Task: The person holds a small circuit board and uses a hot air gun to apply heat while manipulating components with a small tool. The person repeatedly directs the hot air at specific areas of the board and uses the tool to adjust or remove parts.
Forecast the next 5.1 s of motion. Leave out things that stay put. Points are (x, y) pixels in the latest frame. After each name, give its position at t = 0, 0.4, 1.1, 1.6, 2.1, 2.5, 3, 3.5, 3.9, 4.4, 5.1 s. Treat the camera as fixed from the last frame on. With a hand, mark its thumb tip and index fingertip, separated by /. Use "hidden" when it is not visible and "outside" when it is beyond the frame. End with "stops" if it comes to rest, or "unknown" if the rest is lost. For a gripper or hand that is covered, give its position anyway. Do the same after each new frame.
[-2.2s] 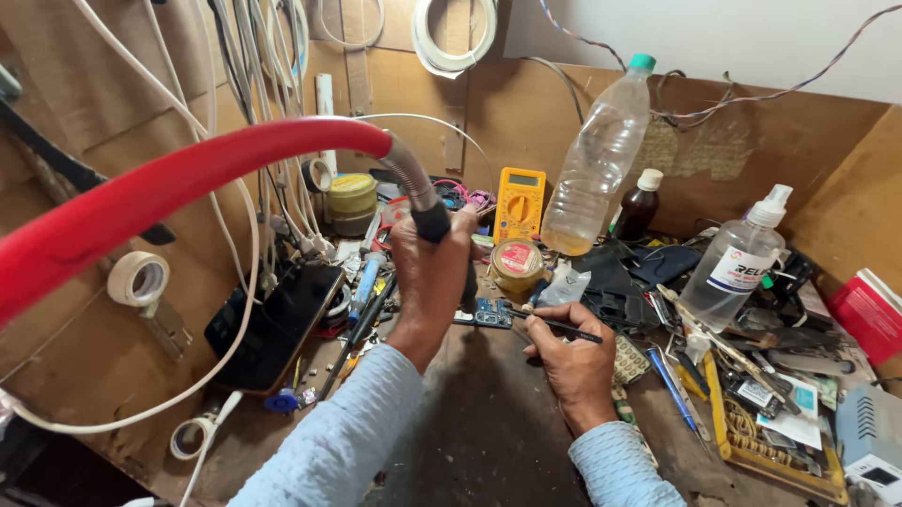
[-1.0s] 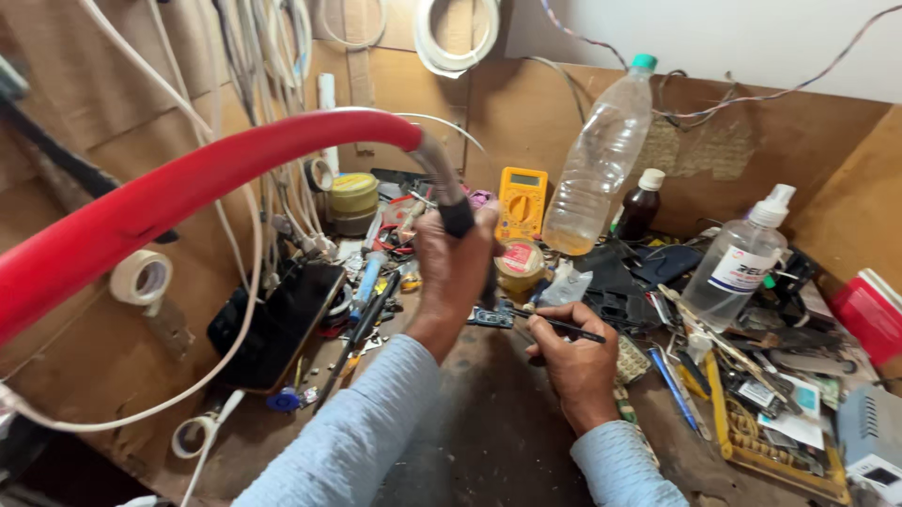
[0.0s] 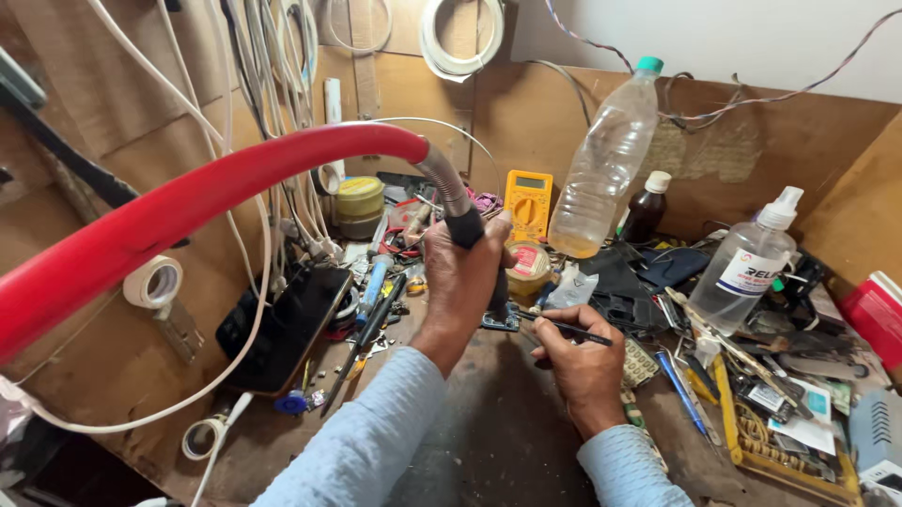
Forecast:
hot air gun with red hose: (465, 228) (470, 228) (459, 232) (463, 230) (444, 226) (442, 232) (459, 234) (445, 233) (443, 229) (448, 235) (455, 236)
left hand: (500, 216)/(502, 238) (502, 215)/(503, 237) (497, 215)/(491, 235) (499, 215)/(500, 238) (487, 210)/(487, 230) (485, 217)/(485, 238) (492, 218)/(494, 240) (485, 216)/(487, 240) (487, 215)/(487, 239) (484, 221)/(484, 247) (493, 224)/(494, 249)

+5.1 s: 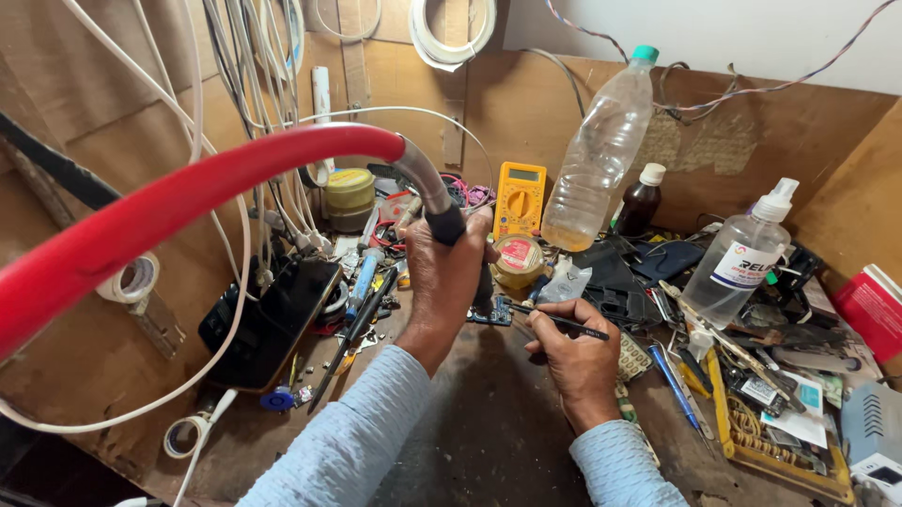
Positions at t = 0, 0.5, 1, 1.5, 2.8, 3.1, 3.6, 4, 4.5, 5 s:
left hand: (485, 212)/(486, 239) (471, 203)/(468, 230) (487, 208)/(489, 234) (482, 203)/(480, 223) (480, 205)/(478, 227) (471, 207)/(472, 229) (475, 210)/(472, 227) (478, 207)/(476, 233) (492, 209)/(490, 230) (485, 207)/(483, 227)

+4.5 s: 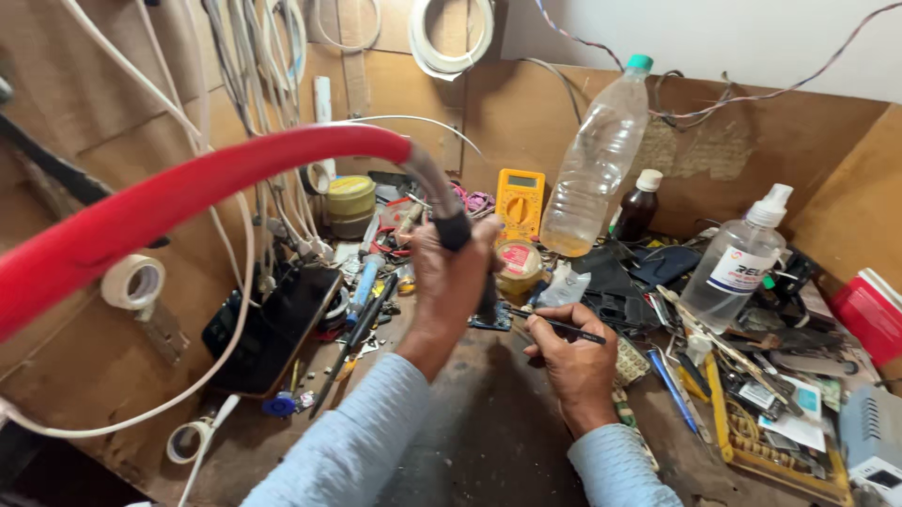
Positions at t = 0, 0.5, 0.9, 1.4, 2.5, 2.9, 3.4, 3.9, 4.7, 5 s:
hot air gun with red hose: (454, 231) (444, 222) (435, 224) (426, 215) (448, 231) (450, 234) (430, 228) (426, 230) (425, 221) (436, 227)
left hand: (491, 214)/(489, 234) (484, 212)/(482, 232) (475, 211)/(465, 226) (471, 206)/(469, 225) (483, 216)/(487, 240) (485, 217)/(484, 244) (472, 215)/(471, 237) (468, 219)/(466, 242) (468, 214)/(467, 230) (475, 211)/(479, 235)

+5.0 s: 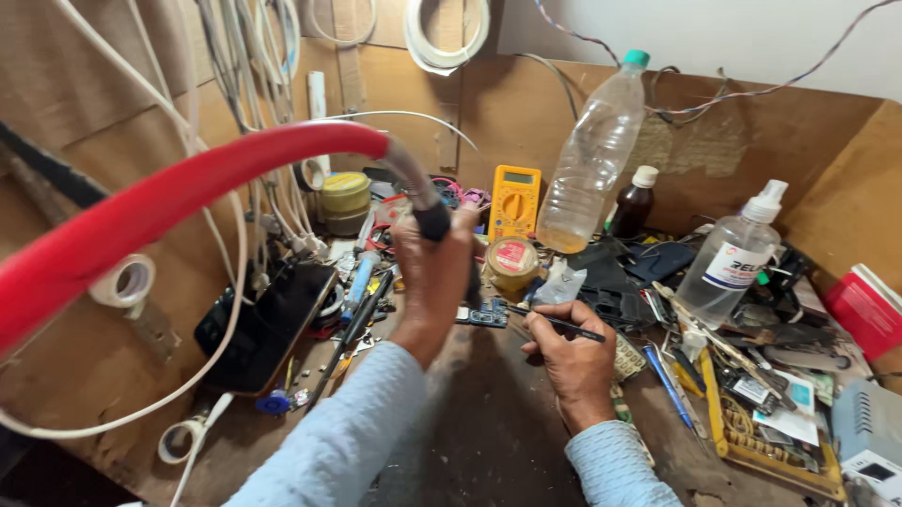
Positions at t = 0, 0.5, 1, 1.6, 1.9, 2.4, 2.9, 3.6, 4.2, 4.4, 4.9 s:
hot air gun with red hose: (433, 221) (434, 226) (435, 223) (451, 226) (443, 227) (427, 216) (448, 230) (442, 229) (422, 222) (438, 231) (421, 224)

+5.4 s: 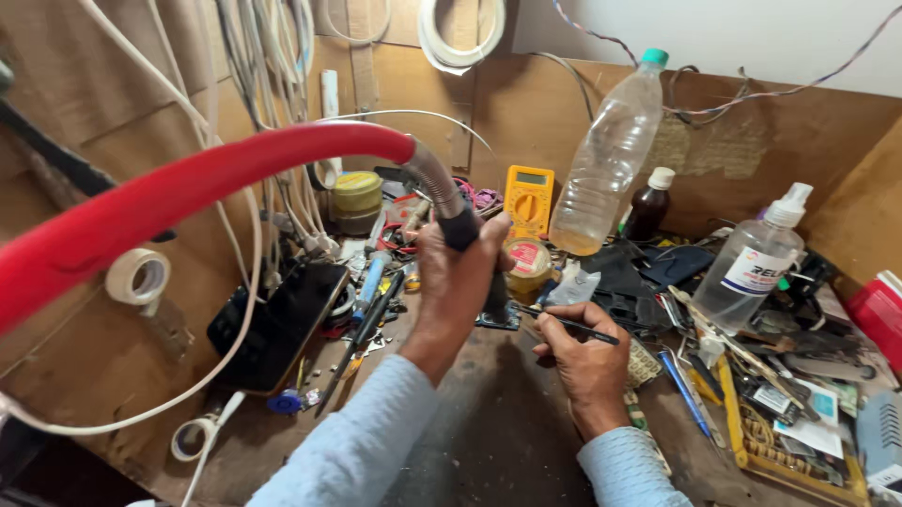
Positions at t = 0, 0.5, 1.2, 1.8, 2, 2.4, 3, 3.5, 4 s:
hot air gun with red hose: (459, 228) (434, 218) (443, 220) (456, 226) (449, 229) (438, 224) (455, 228) (451, 228) (462, 225)
right hand: (543, 316)/(546, 313) (545, 317)/(548, 316) (546, 320)/(548, 317) (544, 318)/(547, 316) (545, 319)/(546, 316) (552, 327)/(553, 325) stops

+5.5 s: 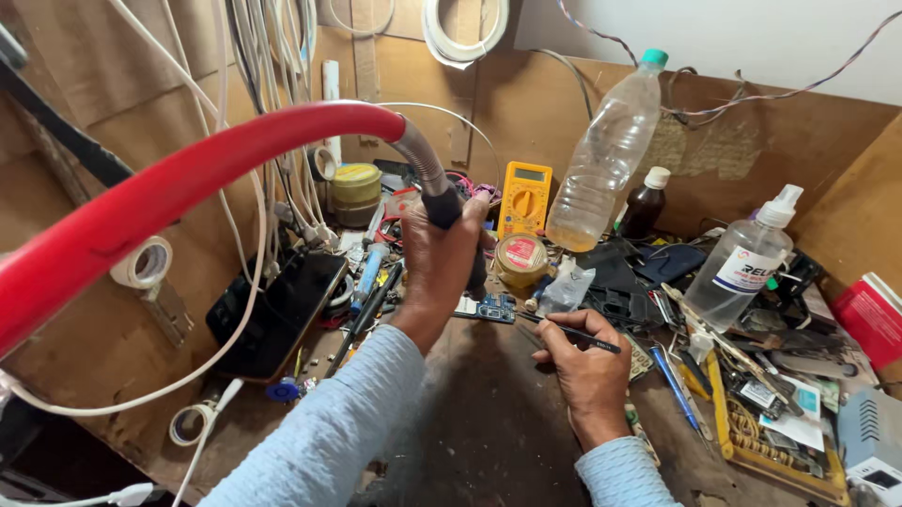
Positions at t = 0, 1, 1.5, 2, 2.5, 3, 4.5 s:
hot air gun with red hose: (443, 207) (453, 214) (444, 208) (462, 218) (459, 212) (440, 214) (448, 217)
left hand: (488, 199)/(481, 221) (491, 204)/(492, 228) (489, 200)/(487, 222) (497, 206)/(498, 228) (500, 203)/(499, 227) (483, 205)/(479, 231) (491, 209)/(486, 232)

